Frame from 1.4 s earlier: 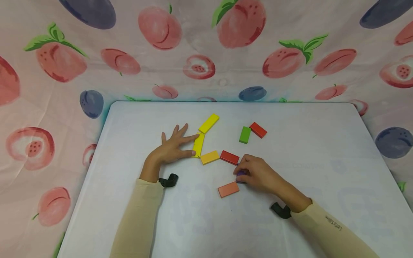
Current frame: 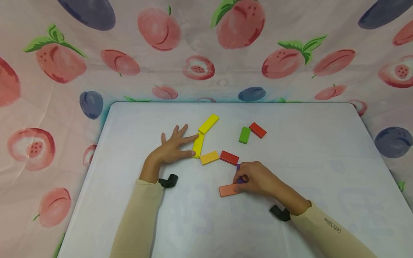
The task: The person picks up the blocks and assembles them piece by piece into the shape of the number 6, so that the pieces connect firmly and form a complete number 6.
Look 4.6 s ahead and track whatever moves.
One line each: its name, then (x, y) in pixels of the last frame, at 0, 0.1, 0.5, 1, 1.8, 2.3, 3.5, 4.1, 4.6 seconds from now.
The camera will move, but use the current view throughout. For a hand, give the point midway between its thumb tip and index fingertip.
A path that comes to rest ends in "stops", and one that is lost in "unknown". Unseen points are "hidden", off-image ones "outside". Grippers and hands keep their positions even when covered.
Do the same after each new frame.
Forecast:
right hand: (236, 188) (236, 188) (236, 188) (236, 188) (236, 183) (238, 181) (238, 182) (238, 179) (240, 170)

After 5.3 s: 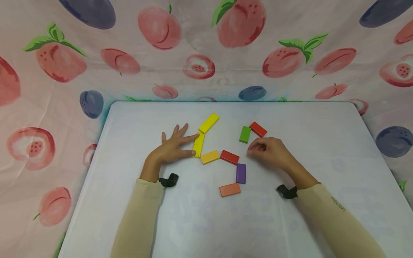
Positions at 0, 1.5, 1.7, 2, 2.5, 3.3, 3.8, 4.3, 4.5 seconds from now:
bright red block: (258, 130) (258, 129) (258, 130) (258, 129) (258, 130) (258, 131) (255, 134) (247, 144) (244, 146)
right hand: (250, 152) (262, 131) (261, 132) (262, 132) (261, 135) (262, 135) (259, 137) (252, 145) (248, 149)

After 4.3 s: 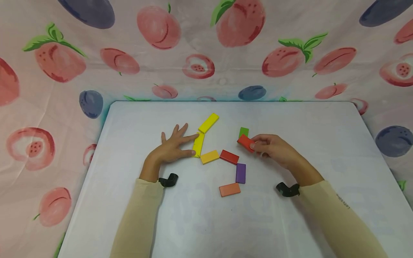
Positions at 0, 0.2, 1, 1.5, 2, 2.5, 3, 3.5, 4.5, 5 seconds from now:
bright red block: (247, 143) (244, 146) (227, 156) (219, 164) (212, 173) (207, 179) (206, 182) (207, 184) stops
right hand: (251, 145) (248, 149) (232, 158) (224, 166) (218, 174) (213, 180) (212, 183) (212, 184) (212, 187) (212, 187)

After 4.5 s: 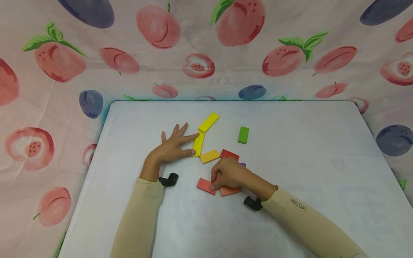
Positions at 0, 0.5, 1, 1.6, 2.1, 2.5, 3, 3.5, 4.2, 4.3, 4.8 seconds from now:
right hand: (212, 186) (212, 187) (213, 187) (212, 185) (212, 185) (212, 185) (213, 186) (213, 186) (215, 184) (216, 182) (222, 169)

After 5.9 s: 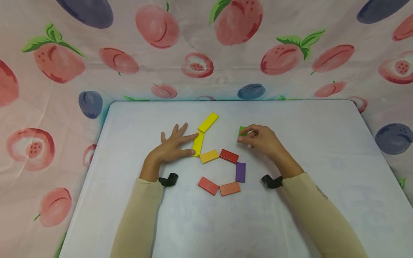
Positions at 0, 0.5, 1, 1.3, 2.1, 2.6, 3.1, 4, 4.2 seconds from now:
green block: (243, 134) (243, 135) (243, 135) (243, 135) (244, 139) (243, 139) (236, 140) (222, 150) (219, 153)
right hand: (240, 137) (244, 132) (244, 133) (244, 134) (245, 137) (246, 135) (239, 137) (224, 146) (220, 149)

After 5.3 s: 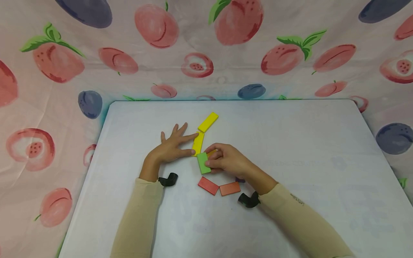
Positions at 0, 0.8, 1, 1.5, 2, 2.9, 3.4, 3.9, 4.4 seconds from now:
green block: (204, 163) (197, 166) stops
right hand: (205, 159) (201, 161) (201, 164) (202, 168) (201, 168) (202, 171) stops

